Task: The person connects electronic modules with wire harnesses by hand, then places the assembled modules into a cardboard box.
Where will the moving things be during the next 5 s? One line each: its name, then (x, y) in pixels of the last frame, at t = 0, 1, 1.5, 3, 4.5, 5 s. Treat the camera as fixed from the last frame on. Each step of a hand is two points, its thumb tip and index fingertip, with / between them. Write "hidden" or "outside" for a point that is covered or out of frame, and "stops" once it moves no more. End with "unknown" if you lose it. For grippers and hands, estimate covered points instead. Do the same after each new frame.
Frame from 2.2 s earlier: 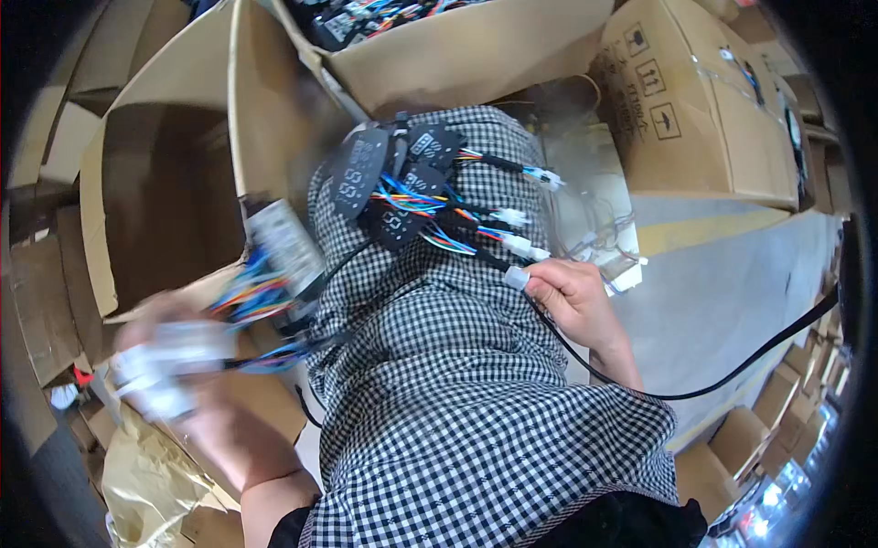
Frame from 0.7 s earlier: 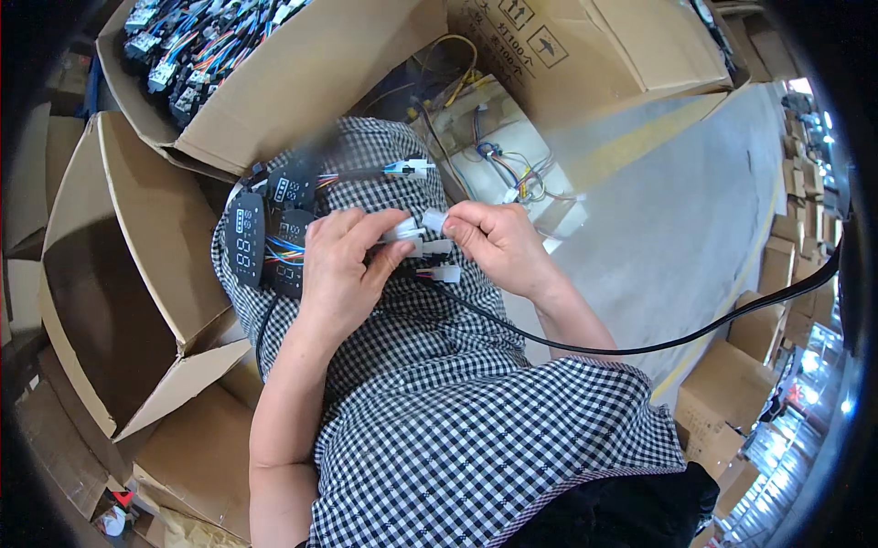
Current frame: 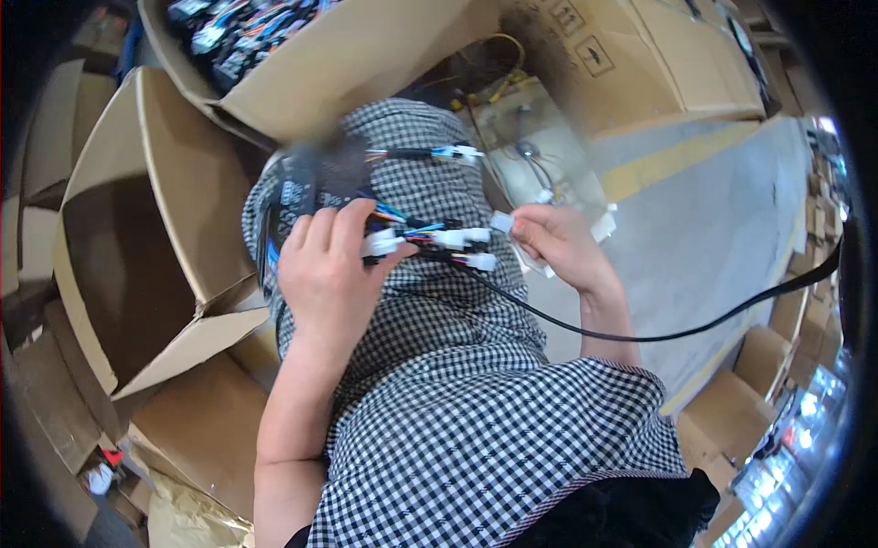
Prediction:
white test plug on a lead: (502, 222) (463, 266) (498, 223) (485, 242) (473, 284) (507, 225)
bunch of wired display modules: (350, 219) (340, 235) (355, 237) (352, 234) (351, 253) (342, 180)
left hand: (398, 247)/(370, 211) (424, 280)/(435, 254) (416, 279)/(446, 251) (425, 259)/(453, 228) (441, 295)/(470, 259) (420, 177)/(446, 145)
right hand: (509, 226)/(507, 238) (476, 272)/(472, 264) (507, 227)/(503, 234) (495, 250)/(493, 248) (484, 283)/(480, 297) (519, 228)/(507, 243)

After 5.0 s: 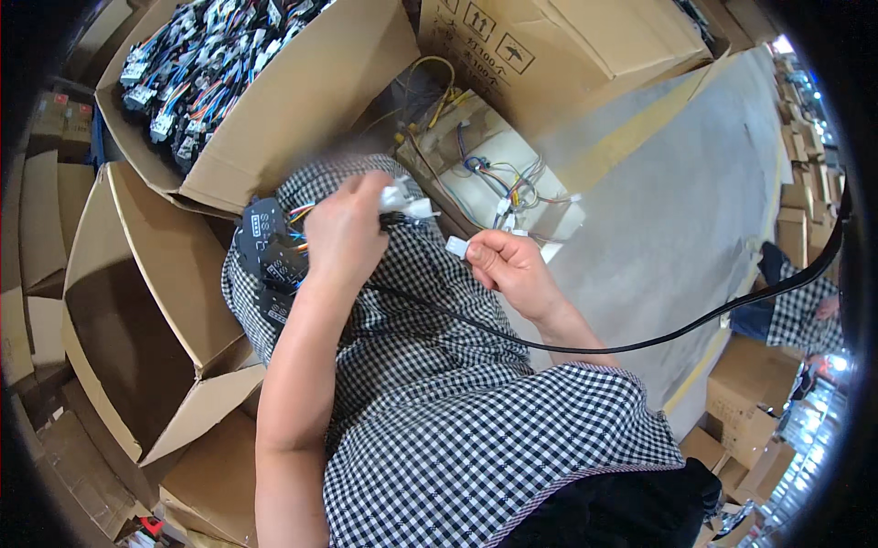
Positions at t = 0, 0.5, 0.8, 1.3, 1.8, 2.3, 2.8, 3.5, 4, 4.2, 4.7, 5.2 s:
white test plug on a lead: (457, 247) (437, 237) (380, 249) (344, 333) (362, 364) (371, 307) (368, 233) (317, 221) (321, 219) (320, 215) (442, 159) (487, 235)
bunch of wired display modules: (305, 236) (288, 301) (310, 335) (308, 320) (321, 322) (217, 378) (185, 350) hidden hidden hidden hidden hidden
bunch of wired display modules: hidden hidden hidden hidden hidden hidden hidden (237, 101) (210, 109) (159, 94) (317, 278) (335, 287)
left hand: (368, 220)/(384, 184) (294, 331)/(278, 324) (287, 386)/(310, 385) (327, 359)/(306, 340) (351, 381)/(345, 351) (147, 412)/(148, 389) (201, 359)/(186, 340) (262, 105)/(223, 114) (227, 101)/(226, 98) (174, 67)/(172, 66) (339, 273)/(339, 244) (390, 296)/(399, 275)
right hand: (468, 246)/(462, 263) (446, 238)/(442, 252) (390, 252)/(394, 266) (355, 343)/(363, 335) (366, 367)/(372, 370) (379, 306)/(380, 319) (373, 240)/(381, 240) (324, 230)/(334, 222) (325, 229)/(335, 219) (328, 225)/(336, 218) (447, 167)/(438, 178) (496, 238)/(488, 244)

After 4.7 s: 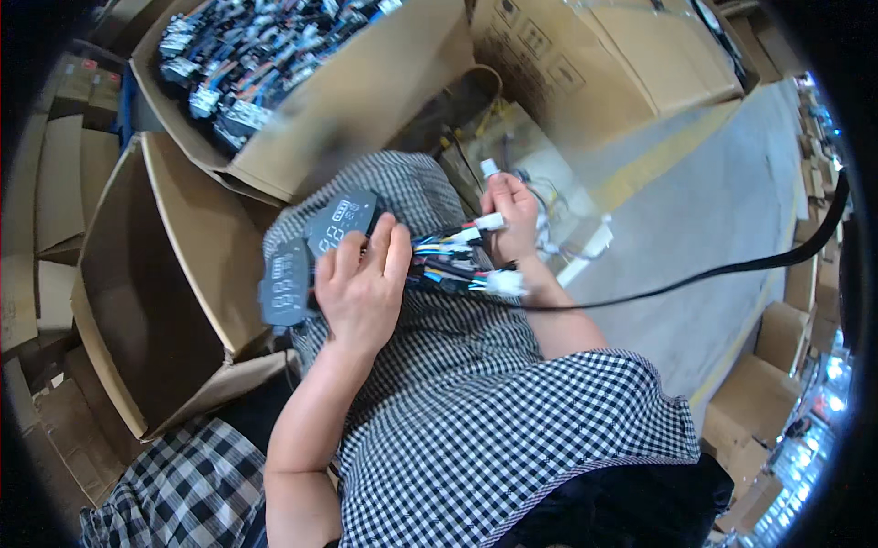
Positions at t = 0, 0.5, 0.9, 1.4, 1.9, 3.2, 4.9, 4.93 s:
white test plug on a lead: (488, 169) (524, 241) (481, 276) (481, 303) (480, 302) (500, 306) (462, 278) (460, 279)
bunch of wired display modules: (370, 258) (383, 270) (389, 267) (375, 275) (369, 278) (393, 271) (366, 262) (361, 261)
left hand: (392, 256)/(396, 229) (431, 286)/(444, 266) (437, 291)/(439, 271) (439, 314)/(452, 300) (449, 316)/(456, 305) (453, 315)/(470, 293) (426, 287)/(427, 269) (427, 287)/(427, 271)
right hand: (492, 176)/(483, 185) (532, 244)/(524, 249) (492, 273)/(486, 289) (489, 299)/(487, 313) (484, 299)/(479, 309) (511, 312)/(509, 307) (478, 280)/(478, 267) (479, 281)/(478, 269)

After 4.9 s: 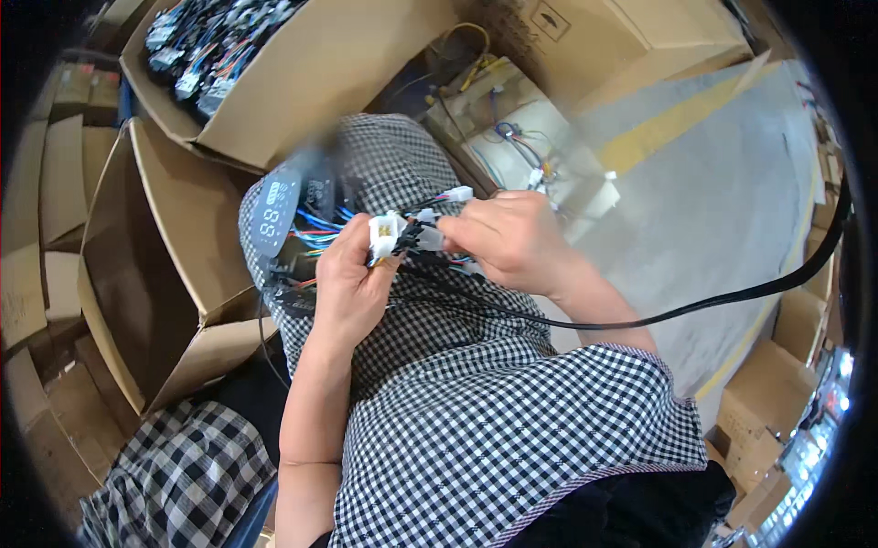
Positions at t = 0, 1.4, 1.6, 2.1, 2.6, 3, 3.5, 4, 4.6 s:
white test plug on a lead: (431, 240) (471, 221) (459, 213) (438, 232) (444, 253) (450, 267) (471, 216) (441, 223) (440, 276)
bunch of wired display modules: (322, 227) (331, 236) (340, 239) (326, 245) (320, 254) (323, 257) (322, 253) (323, 251) (324, 279)
left hand: (398, 252)/(397, 234) (206, 334)/(178, 309) (349, 295)/(355, 258) (391, 262)/(401, 229) (408, 273)/(414, 244) (413, 283)/(416, 262) (370, 245)/(376, 229) (364, 259)/(371, 236) (392, 314)/(394, 292)
right hand: (454, 242)/(451, 228) (481, 231)/(478, 222) (470, 222)/(469, 222) (449, 232)/(447, 252) (453, 241)/(457, 263) (446, 260)/(452, 283) (480, 216)/(478, 234) (448, 228)/(451, 242) (448, 279)/(449, 287)

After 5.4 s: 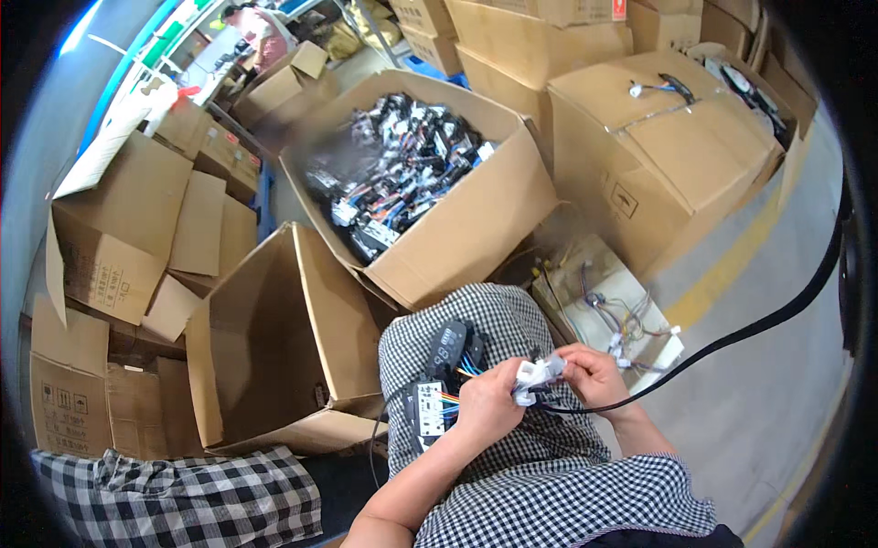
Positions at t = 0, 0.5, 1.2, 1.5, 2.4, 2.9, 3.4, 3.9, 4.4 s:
white test plug on a lead: (554, 366) (549, 378) (555, 383) (546, 397) (565, 401) (564, 399) (536, 366) (451, 327) (425, 324)
bunch of wired display modules: (464, 384) (460, 381) (451, 391) (453, 397) (464, 377) (427, 370) (338, 366) (295, 380) hidden
left hand: (520, 389)/(523, 368) (523, 390)/(524, 373) (500, 418)/(496, 400) (494, 432)/(499, 409) (505, 403)/(520, 383) (433, 358)/(420, 346) (308, 368)/(297, 360) (316, 381)/(312, 366) (371, 200)/(360, 174)
right hand: (560, 369)/(554, 363) (561, 378)/(562, 375) (563, 388)/(562, 388) (554, 403)/(554, 401) (572, 401)/(571, 410) (568, 402)/(563, 411) (538, 373)/(537, 381) (460, 333)/(468, 331) (432, 328)/(441, 324)

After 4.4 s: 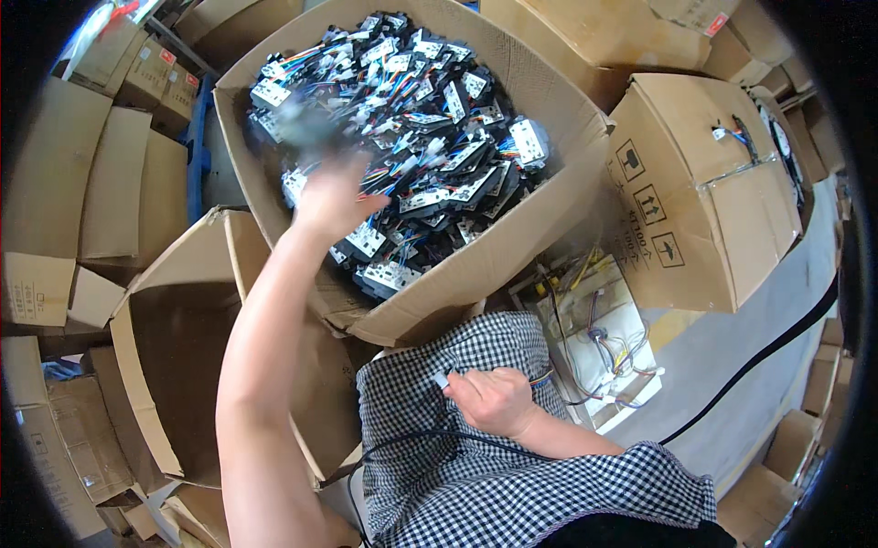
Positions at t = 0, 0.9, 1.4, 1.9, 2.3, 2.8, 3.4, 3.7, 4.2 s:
white test plug on a lead: (440, 381) (460, 376) (459, 367) (588, 383) (584, 420) (544, 446) (535, 461) (546, 451) (558, 476)
bunch of wired display modules: hidden (355, 149) (266, 216) (465, 417) (475, 442) (465, 436) (462, 440) (465, 435) (475, 444)
left hand: (372, 200)/(359, 159) (366, 181)/(359, 169) (239, 168)/(258, 171) (489, 432)/(512, 409) (510, 458)/(518, 439) (522, 455)/(534, 441) (513, 473)/(526, 458) (496, 468)/(509, 467) (516, 467)/(526, 462)
right hand: (450, 389)/(458, 381) (467, 387)/(472, 380) (466, 379)/(471, 371) (591, 389)/(581, 391) (591, 427)/(581, 424) (550, 452)/(546, 450) (542, 465)/(536, 462) (552, 459)/(545, 456) (563, 482)/(570, 478)

